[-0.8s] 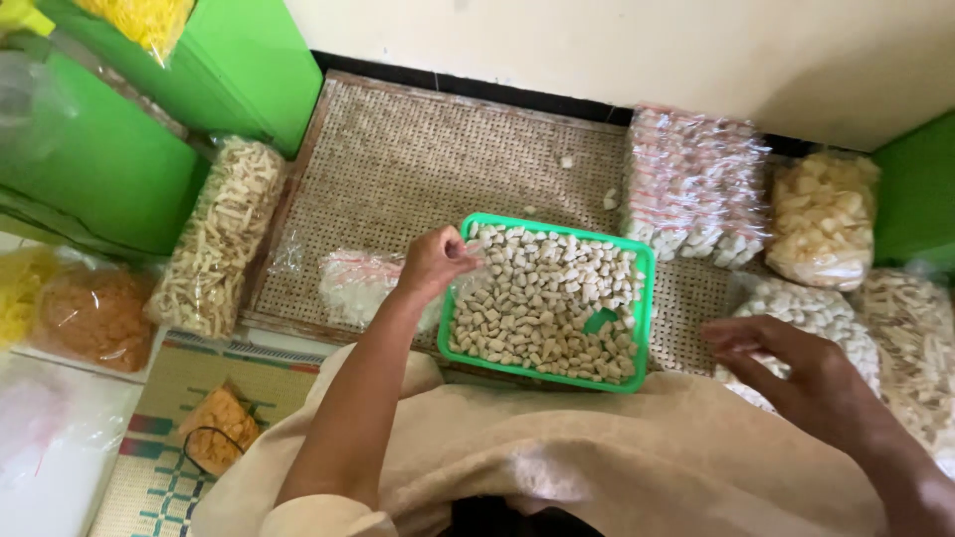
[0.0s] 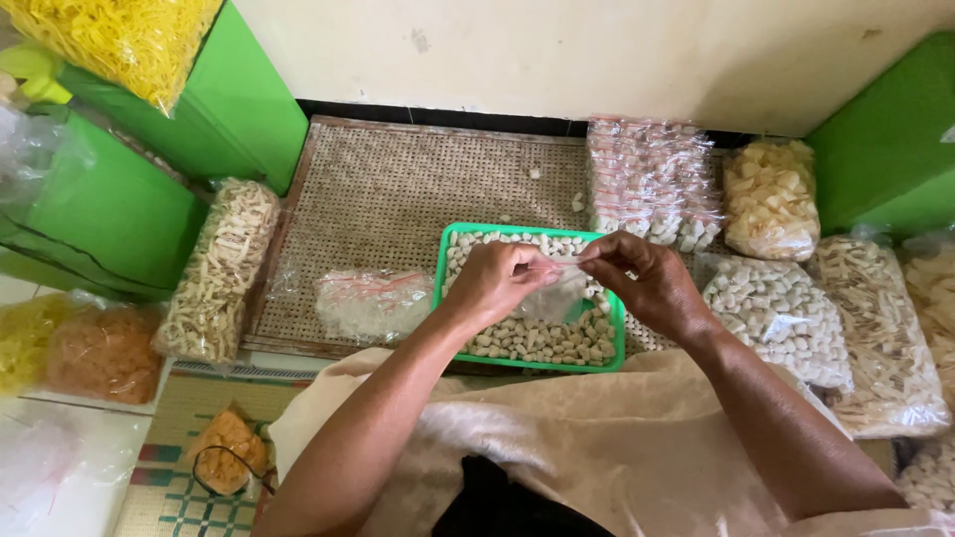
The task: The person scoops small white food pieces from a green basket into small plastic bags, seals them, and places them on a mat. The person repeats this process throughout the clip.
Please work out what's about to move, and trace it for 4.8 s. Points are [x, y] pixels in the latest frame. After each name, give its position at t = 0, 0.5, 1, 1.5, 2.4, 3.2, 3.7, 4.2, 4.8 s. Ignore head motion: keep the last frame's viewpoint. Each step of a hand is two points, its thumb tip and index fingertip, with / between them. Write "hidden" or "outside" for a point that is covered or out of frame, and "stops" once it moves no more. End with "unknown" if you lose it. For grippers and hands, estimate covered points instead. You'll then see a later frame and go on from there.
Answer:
small clear zip bag with red seal line: [558, 291] [555, 260] [574, 270] [580, 270] [565, 282] [510, 219] [498, 220] [500, 222] [506, 224]
left hand: [553, 278]/[550, 273] [544, 273]/[532, 267] [580, 290]/[562, 249] [559, 290]/[548, 288] [540, 277]/[546, 280] [480, 232]/[486, 232] [467, 238]/[475, 232] [471, 241]/[479, 231] [474, 242]/[484, 234]
right hand: [589, 267]/[587, 255] [576, 276]/[572, 260] [584, 274]/[582, 262] [607, 271]/[601, 260] [580, 279]/[577, 279] [513, 324]/[504, 294] [523, 344]/[519, 317] [565, 315]/[562, 308] [536, 344]/[534, 336]

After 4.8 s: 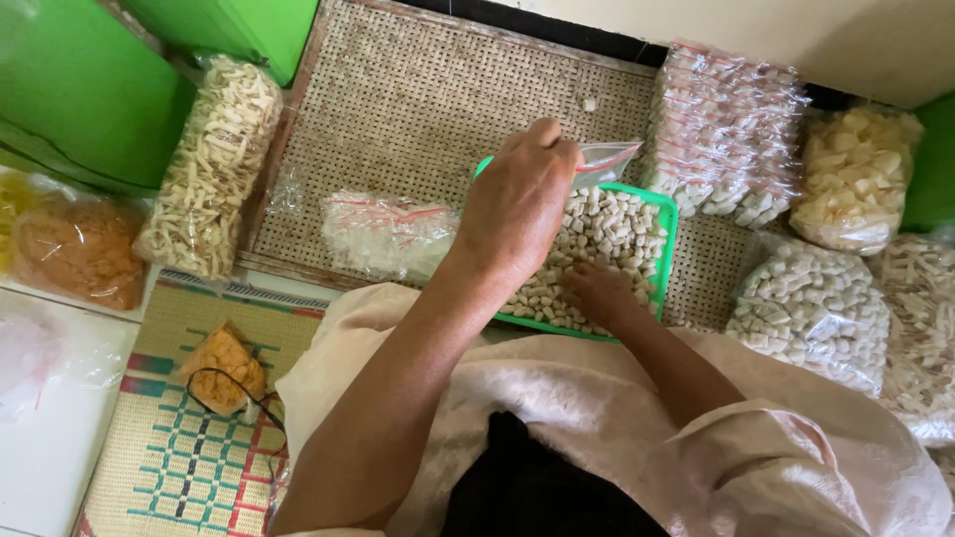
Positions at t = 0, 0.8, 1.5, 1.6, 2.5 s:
small clear zip bag with red seal line: [601, 163] [619, 188] [636, 218] [634, 218] [642, 216]
left hand: [554, 179]/[568, 170] [570, 192]/[576, 204] [590, 237]/[599, 234] [592, 236]/[602, 230] [622, 222]/[619, 216]
right hand: [566, 291]/[565, 282] [665, 186]/[658, 150] [655, 216]/[673, 189] [649, 221]/[664, 194] [660, 227]/[664, 198]

